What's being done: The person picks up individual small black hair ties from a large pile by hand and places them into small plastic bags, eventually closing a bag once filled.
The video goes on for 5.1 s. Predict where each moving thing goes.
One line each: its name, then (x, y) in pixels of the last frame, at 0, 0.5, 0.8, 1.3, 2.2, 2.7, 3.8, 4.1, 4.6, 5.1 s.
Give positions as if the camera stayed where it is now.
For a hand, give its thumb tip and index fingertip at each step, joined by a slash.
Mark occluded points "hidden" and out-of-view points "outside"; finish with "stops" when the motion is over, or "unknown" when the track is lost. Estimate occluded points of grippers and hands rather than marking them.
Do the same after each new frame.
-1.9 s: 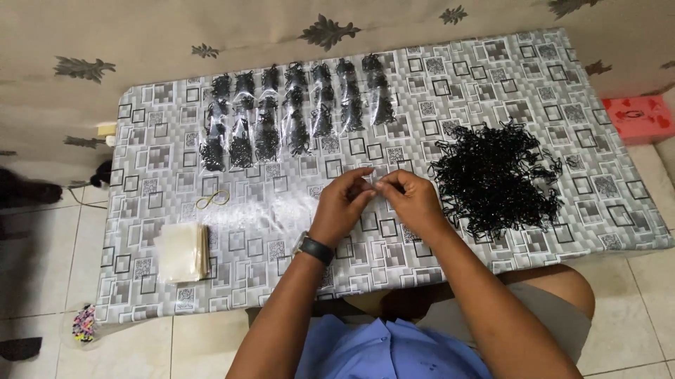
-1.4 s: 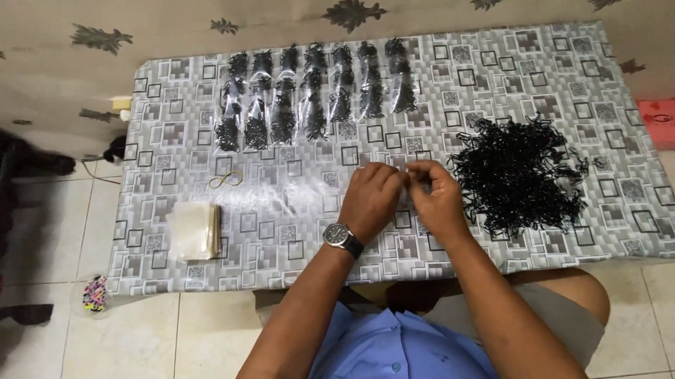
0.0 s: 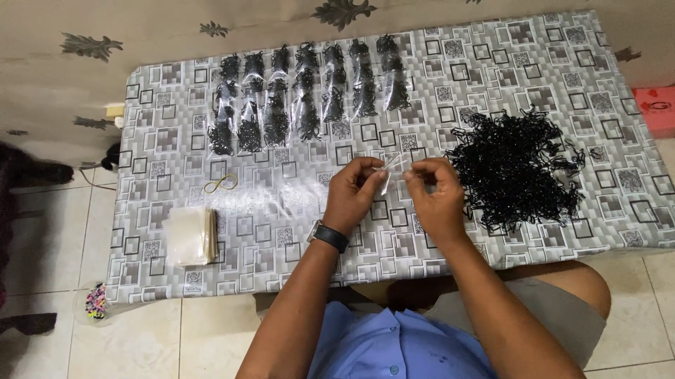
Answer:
small clear plastic bag: (392, 172) (389, 171) (378, 174) (381, 175) (343, 168) (346, 173) (347, 174) (348, 174) (350, 175) (365, 180)
small black hair tie: hidden hidden hidden hidden hidden hidden hidden (582, 152) (528, 152) (401, 151)
left hand: (385, 173)/(384, 163) (389, 181)/(379, 145) (387, 181)/(385, 146) (386, 184)/(381, 151) (361, 172)/(339, 140) (362, 176)/(340, 145) (363, 177)/(344, 147) (364, 177)/(344, 147) (369, 182)/(349, 149) (381, 191)/(364, 154)
right hand: (408, 172)/(414, 170) (403, 173)/(400, 170) (391, 183)/(382, 173) (391, 182)/(377, 172) (474, 179)/(479, 171) (501, 164)/(501, 147) (527, 154)/(538, 139) (578, 155)/(590, 144) (526, 157)/(529, 146) (400, 159)/(402, 145)

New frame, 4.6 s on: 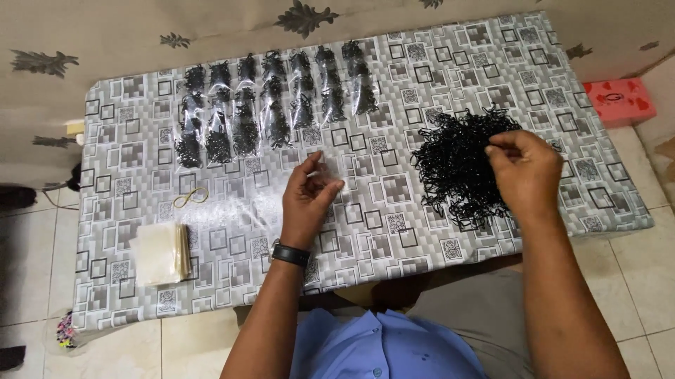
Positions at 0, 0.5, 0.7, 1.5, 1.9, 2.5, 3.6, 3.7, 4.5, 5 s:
small clear plastic bag: (322, 179) (337, 183) (338, 184) (344, 185) (346, 185) (314, 183) (343, 188) stops
small black hair tie: (489, 146) (369, 153) (358, 159) (355, 166) (352, 168) hidden hidden hidden hidden hidden
left hand: (340, 185)/(319, 153) (354, 193)/(334, 158) (354, 192)/(336, 159) (361, 197)/(344, 160) (358, 198)/(342, 158) (331, 181)/(305, 151) (357, 198)/(344, 160) (354, 194)/(341, 158) (358, 197)/(344, 157) (360, 197)/(345, 159)
right hand: (489, 151)/(490, 141) (369, 160)/(369, 147) (363, 166)/(359, 156) (362, 172)/(354, 157) (361, 171)/(350, 161) (337, 210)/(331, 187) (355, 188)/(348, 182) (379, 180)/(376, 168) (362, 174)/(361, 167) (368, 172)/(368, 165)

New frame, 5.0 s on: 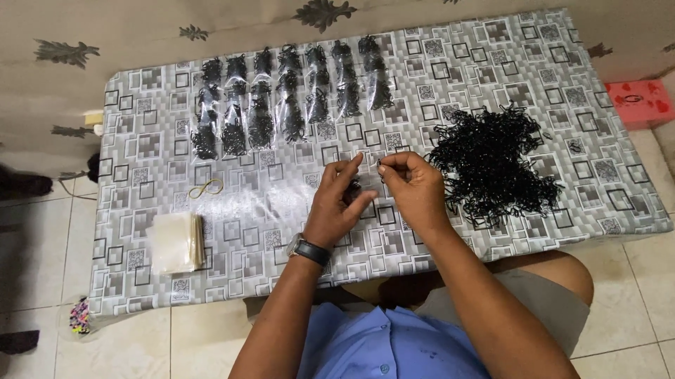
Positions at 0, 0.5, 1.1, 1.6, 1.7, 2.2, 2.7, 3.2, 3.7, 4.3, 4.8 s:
left hand: (374, 193)/(360, 154) (358, 184)/(353, 162) (362, 186)/(356, 170) (363, 188)/(357, 173) (366, 190)/(358, 169) (365, 195)/(355, 160) (359, 184)/(357, 176) (371, 198)/(355, 156) (363, 188)/(343, 150) (362, 189)/(340, 151) (364, 196)/(357, 159)
right hand: (383, 169)/(383, 162) (381, 168)/(382, 160) (383, 173)/(383, 164) (374, 184)/(370, 167) (382, 179)/(370, 164) (372, 187)/(360, 160) (373, 189)/(368, 155) (374, 190)/(356, 154) (391, 208)/(383, 182) (386, 168)/(384, 150) (360, 192)/(358, 182)

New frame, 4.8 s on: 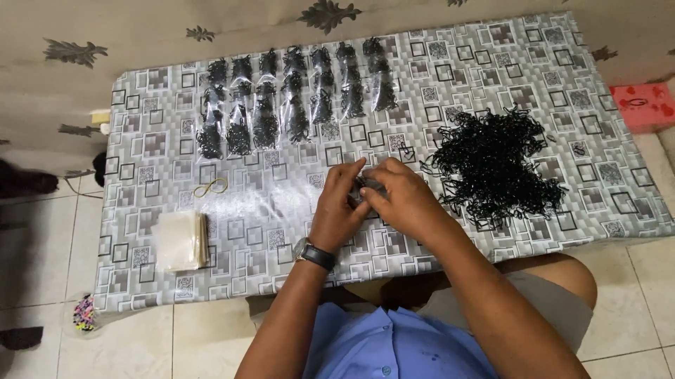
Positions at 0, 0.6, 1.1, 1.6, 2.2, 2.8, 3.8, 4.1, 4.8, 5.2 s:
small clear plastic bag: (364, 188) (351, 182) (352, 181) (353, 182) (355, 167) (364, 165) (358, 162) stops
small black hair tie: hidden hidden hidden (491, 159) (395, 139) (377, 147) hidden hidden hidden hidden
left hand: (370, 195)/(364, 158) (367, 188)/(355, 158) (367, 186)/(353, 156) (368, 191)/(351, 157) (373, 178)/(356, 140) (375, 179)/(359, 142) (368, 175)/(347, 139) stops
right hand: (367, 191)/(364, 181) (429, 176)/(436, 156) (483, 155)/(480, 138) (485, 164)/(486, 155) (397, 144)/(402, 129) (385, 154)/(377, 136) (380, 185)/(373, 173) (462, 167)/(467, 152) (481, 189)/(489, 171) (492, 169)/(490, 159)

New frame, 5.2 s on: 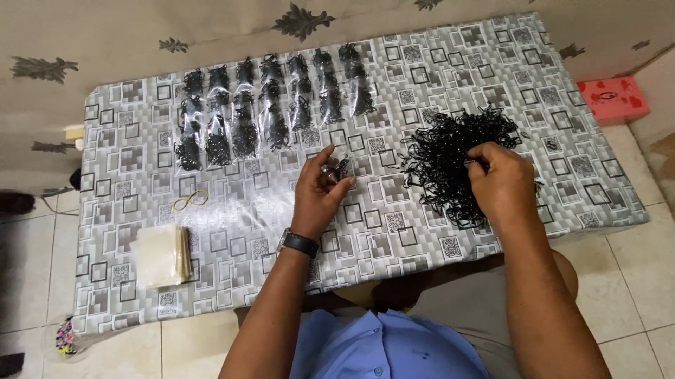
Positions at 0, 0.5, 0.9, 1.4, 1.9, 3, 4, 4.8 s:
small clear plastic bag: (336, 169) (344, 173) stops
small black hair tie: (468, 160) (383, 150) (359, 156) (359, 155) hidden hidden hidden hidden
small black hair tie: hidden hidden hidden hidden hidden hidden (387, 150) (366, 152)
left hand: (351, 180)/(329, 146) (360, 185)/(339, 149) (359, 186)/(341, 150) (359, 186)/(341, 150) (358, 186)/(341, 150) (355, 183)/(334, 149) (362, 190)/(345, 151) (356, 188)/(336, 150)
right hand: (471, 166)/(467, 156) (391, 158)/(387, 144) (367, 159)/(359, 152) (367, 160)/(359, 145) (383, 159)/(364, 139) (459, 174)/(460, 160) (389, 160)/(391, 146) (379, 150)/(371, 140)

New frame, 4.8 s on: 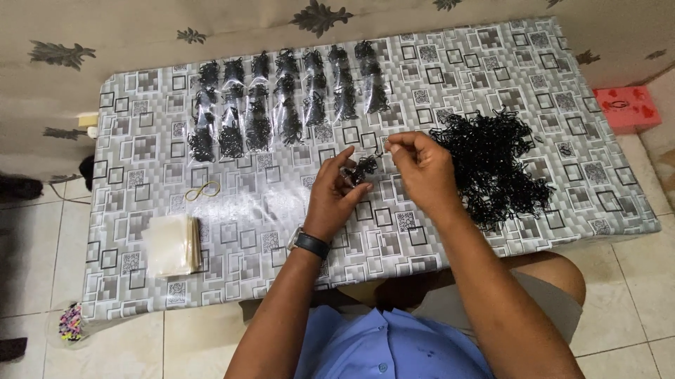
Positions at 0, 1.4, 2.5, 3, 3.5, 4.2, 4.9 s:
small clear plastic bag: (361, 168) (346, 170) (364, 178) (363, 177) (360, 172) (344, 166) (334, 165)
left hand: (369, 186)/(350, 147) (354, 180)/(345, 158) (367, 189)/(366, 167) (367, 189)/(363, 164) (360, 183)/(354, 157) (351, 177)/(341, 153) (337, 166)/(332, 156)
right hand: (395, 149)/(388, 139) (412, 162)/(411, 156) (373, 160)/(369, 149) (371, 161)/(367, 149) (383, 160)/(370, 151) (375, 196)/(367, 185) (370, 198)/(363, 191)

